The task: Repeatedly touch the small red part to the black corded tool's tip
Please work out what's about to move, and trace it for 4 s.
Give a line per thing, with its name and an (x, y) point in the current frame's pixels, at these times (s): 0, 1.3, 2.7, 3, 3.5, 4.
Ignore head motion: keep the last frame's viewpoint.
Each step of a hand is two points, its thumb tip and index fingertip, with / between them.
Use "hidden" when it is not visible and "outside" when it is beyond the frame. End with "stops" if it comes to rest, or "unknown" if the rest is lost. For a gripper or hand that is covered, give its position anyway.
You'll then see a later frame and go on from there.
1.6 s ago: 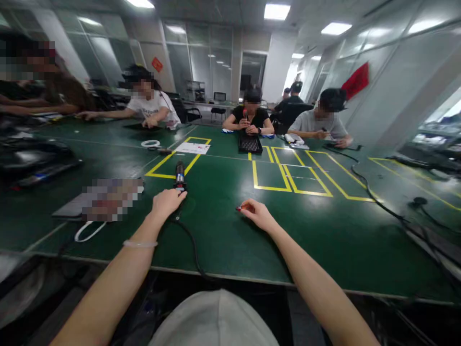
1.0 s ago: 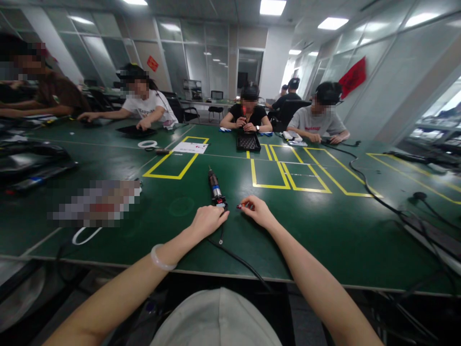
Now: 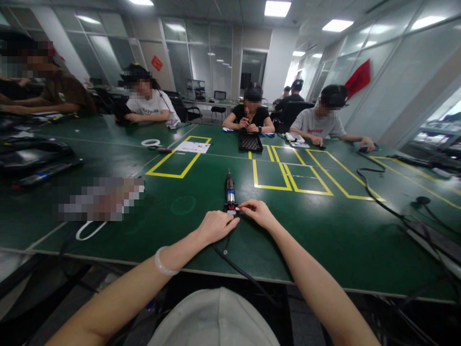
black corded electric screwdriver: (230, 194) (197, 177) (178, 175) stops
left hand: (239, 220)/(229, 227) (203, 192)/(203, 187) (244, 206)/(247, 202) (243, 210)/(244, 209) (206, 193)/(205, 186) (192, 193)/(184, 198)

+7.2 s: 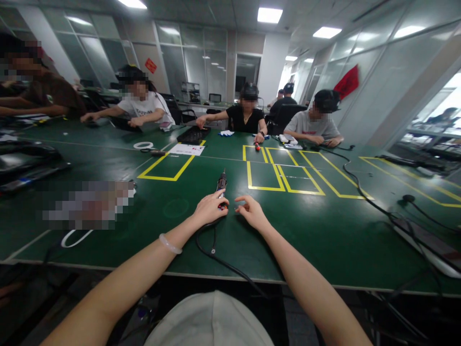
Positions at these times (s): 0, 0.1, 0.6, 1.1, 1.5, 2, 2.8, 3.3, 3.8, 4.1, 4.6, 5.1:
black corded electric screwdriver: (220, 189) (215, 186) (181, 173) (180, 172) (176, 177) (176, 177) (175, 178) (193, 187) (220, 195) stops
left hand: (227, 211)/(229, 205) (220, 207)/(222, 202) (180, 187)/(182, 179) (184, 178)/(181, 177) (236, 208)/(236, 204) (233, 212)/(233, 212) (174, 191)/(166, 200) (209, 202)/(202, 208) (230, 222)/(221, 226) (231, 226)/(222, 229) (231, 224)/(222, 231) (226, 216)/(230, 204)
right hand: (240, 207)/(236, 202) (242, 207)/(238, 203) (242, 208)/(238, 206) (240, 207)/(237, 206) (237, 203)/(239, 210) (233, 211)/(236, 211) (234, 211)/(237, 209) (235, 211)/(237, 209) (237, 212)/(237, 209) (234, 215)/(234, 213) stops

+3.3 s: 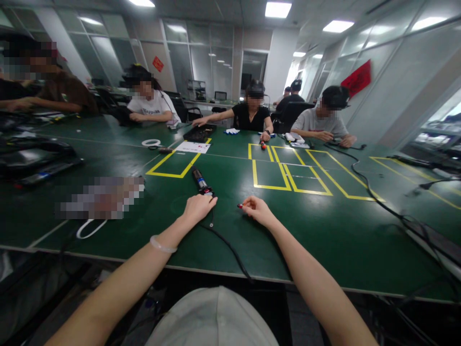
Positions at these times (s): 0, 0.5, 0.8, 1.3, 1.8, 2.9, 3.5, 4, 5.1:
black corded electric screwdriver: (202, 184) (229, 192) (231, 195) (231, 194) (231, 193) (204, 178) (176, 172) (175, 172) (181, 173)
left hand: (217, 199)/(209, 205) (237, 219)/(229, 223) (238, 223)/(229, 226) (239, 221)/(230, 228) (234, 213)/(238, 201) (207, 196)/(207, 193) (181, 185)/(178, 175) (179, 184)/(174, 179) (242, 210)/(243, 208)

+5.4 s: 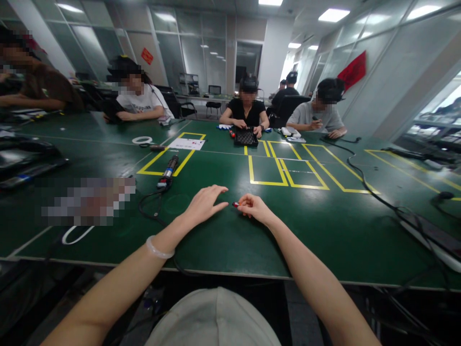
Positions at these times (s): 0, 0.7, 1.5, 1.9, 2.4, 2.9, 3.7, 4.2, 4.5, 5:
black corded electric screwdriver: (169, 171) (168, 173) (206, 189) (225, 196) (226, 195) (224, 193) (214, 186) (177, 170) stops
left hand: (227, 203)/(228, 193) (166, 191)/(158, 197) (215, 217)/(209, 219) (232, 227)/(225, 230) (232, 227)/(225, 230) (228, 211)/(232, 203) (219, 205)/(218, 197) (179, 185)/(177, 176) (178, 186)/(174, 180) (177, 180)/(171, 181)

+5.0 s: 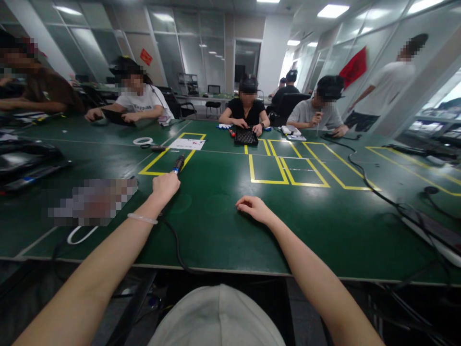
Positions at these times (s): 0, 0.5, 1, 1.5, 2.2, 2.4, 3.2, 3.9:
black corded electric screwdriver: (176, 170) (177, 173) (177, 173) (177, 173) (185, 178) (201, 186) (228, 195) (228, 195)
left hand: (179, 180)/(174, 181) (218, 186)/(219, 187) (240, 209)/(243, 204) (217, 193)/(216, 185) (197, 191)/(191, 196) (213, 202)/(206, 205) (234, 223)/(226, 227) (234, 221)/(226, 229)

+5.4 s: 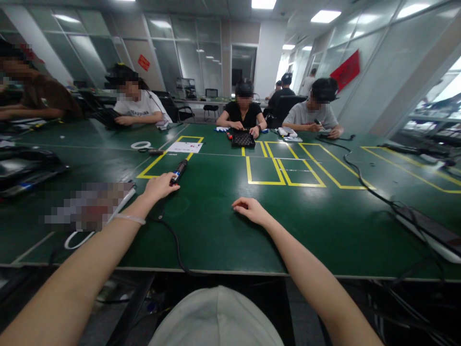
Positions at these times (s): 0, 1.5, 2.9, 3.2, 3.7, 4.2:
black corded electric screwdriver: (177, 174) (176, 171) (173, 173) (174, 175) (195, 184) (223, 194)
left hand: (179, 187)/(175, 178) (183, 179)/(183, 178) (181, 184)/(174, 177) (175, 192)/(167, 199) (209, 203)/(202, 210) (228, 222)/(221, 226)

